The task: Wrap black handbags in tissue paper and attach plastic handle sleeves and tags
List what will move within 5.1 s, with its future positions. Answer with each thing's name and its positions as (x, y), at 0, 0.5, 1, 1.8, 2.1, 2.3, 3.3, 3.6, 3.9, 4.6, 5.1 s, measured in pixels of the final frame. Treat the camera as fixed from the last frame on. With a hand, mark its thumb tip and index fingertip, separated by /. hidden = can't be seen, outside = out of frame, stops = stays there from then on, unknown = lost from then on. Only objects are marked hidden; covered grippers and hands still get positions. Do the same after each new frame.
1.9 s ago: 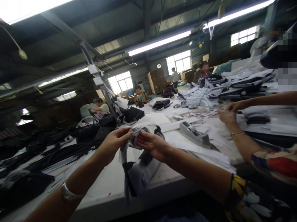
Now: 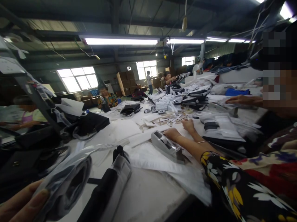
black handbag wrapped in tissue: hidden (96, 209) outside outside outside outside outside outside outside outside outside
coiled strap in plastic: hidden (74, 178) (70, 182) (63, 192) (68, 191) (68, 191) (63, 193) (62, 192) (69, 194) (62, 188) (69, 185)
cardboard strip: hidden (161, 121) (148, 120) (94, 189) (99, 184) (97, 184) (93, 186) (90, 190) (94, 183) (88, 180) (81, 185)
right hand: (165, 137)/(165, 134) (167, 126)/(165, 126) (154, 129)/(152, 129) (101, 196)/(104, 197) (100, 190)/(108, 189) (100, 187)/(108, 188) (96, 192)/(97, 184) (97, 195)/(96, 185) (86, 189)/(89, 182) (94, 189)/(91, 181) (72, 198)/(75, 186)

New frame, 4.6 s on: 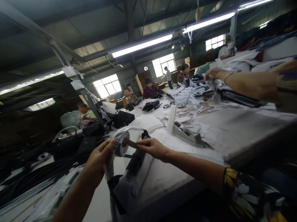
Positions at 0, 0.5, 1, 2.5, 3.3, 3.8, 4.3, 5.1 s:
black handbag wrapped in tissue: (131, 171) (135, 173) (131, 174) (124, 182) (134, 175) (130, 176) (133, 176) (134, 172)
coiled strap in plastic: (121, 143) (124, 143) (126, 145) (124, 147) (125, 148) (125, 146) (122, 145) (122, 143)
cardboard strip: (131, 144) (129, 145) (128, 140) (119, 141) (122, 144) (124, 146) (122, 144) (122, 143)
left hand: (118, 141)/(118, 141) (120, 141)/(120, 139) (125, 143)/(125, 140) (121, 145)/(122, 145) (128, 154)/(122, 139) (125, 147)/(122, 140) (122, 144)/(118, 139) (122, 144)/(117, 138)
right hand: (136, 147)/(132, 146) (127, 147)/(125, 146) (128, 134)/(126, 143) (126, 142)/(126, 146) (124, 147)/(125, 147) (138, 145)/(135, 144) (187, 127)/(189, 130) (198, 138)/(203, 142)

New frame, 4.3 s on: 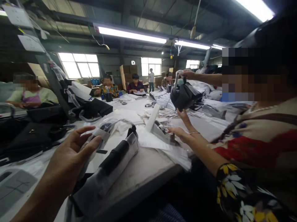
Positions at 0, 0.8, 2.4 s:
coiled strap in plastic: (100, 136) (101, 134) (112, 148)
cardboard strip: (101, 134) (100, 133) (113, 144)
left hand: (102, 134)/(95, 128) (102, 134)/(93, 127) (117, 150)/(107, 141)
right hand: (166, 126)/(167, 129) (173, 136)/(176, 141) (120, 139)/(134, 120)

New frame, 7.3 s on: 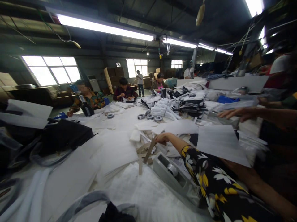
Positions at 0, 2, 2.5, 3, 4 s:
brown and white hang tags on string: hidden (126, 117) outside hidden hidden
right hand: (152, 140)/(153, 139) (125, 112)/(125, 111) unknown

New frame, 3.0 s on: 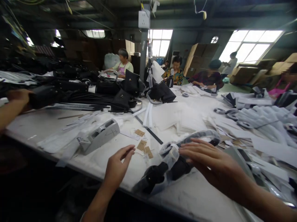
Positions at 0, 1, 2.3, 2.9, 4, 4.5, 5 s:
brown and white hang tags on string: (144, 148) (153, 130) (219, 130) (224, 140) (225, 178) (186, 183) (173, 168)
left hand: (135, 152)/(136, 148) (160, 118)/(155, 113) (229, 135)/(213, 125) (238, 117)/(221, 122) (228, 132)/(225, 125) (167, 161)/(162, 163) (174, 175)/(169, 173)
right hand: (190, 161)/(178, 155) (176, 147)/(175, 131) (231, 135)/(230, 117) (231, 143)/(219, 124) (226, 176)/(216, 149) (187, 177)/(179, 179) (175, 166)/(168, 168)

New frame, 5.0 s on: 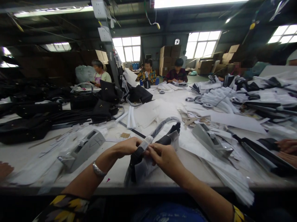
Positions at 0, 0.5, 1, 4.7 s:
black handbag wrapped in tissue: (153, 157) (153, 157) (153, 157) (162, 147)
coiled strap in plastic: (146, 143) (146, 143) hidden (134, 141)
brown and white hang tags on string: (149, 151) (155, 158) (141, 150) (130, 152)
left hand: (149, 155)/(147, 156) (124, 147)/(126, 150) (137, 147)/(140, 142) (144, 157)/(132, 154)
right hand: (149, 149)/(146, 153) (157, 160)/(155, 159) (140, 150)/(139, 127) (177, 176)/(163, 164)

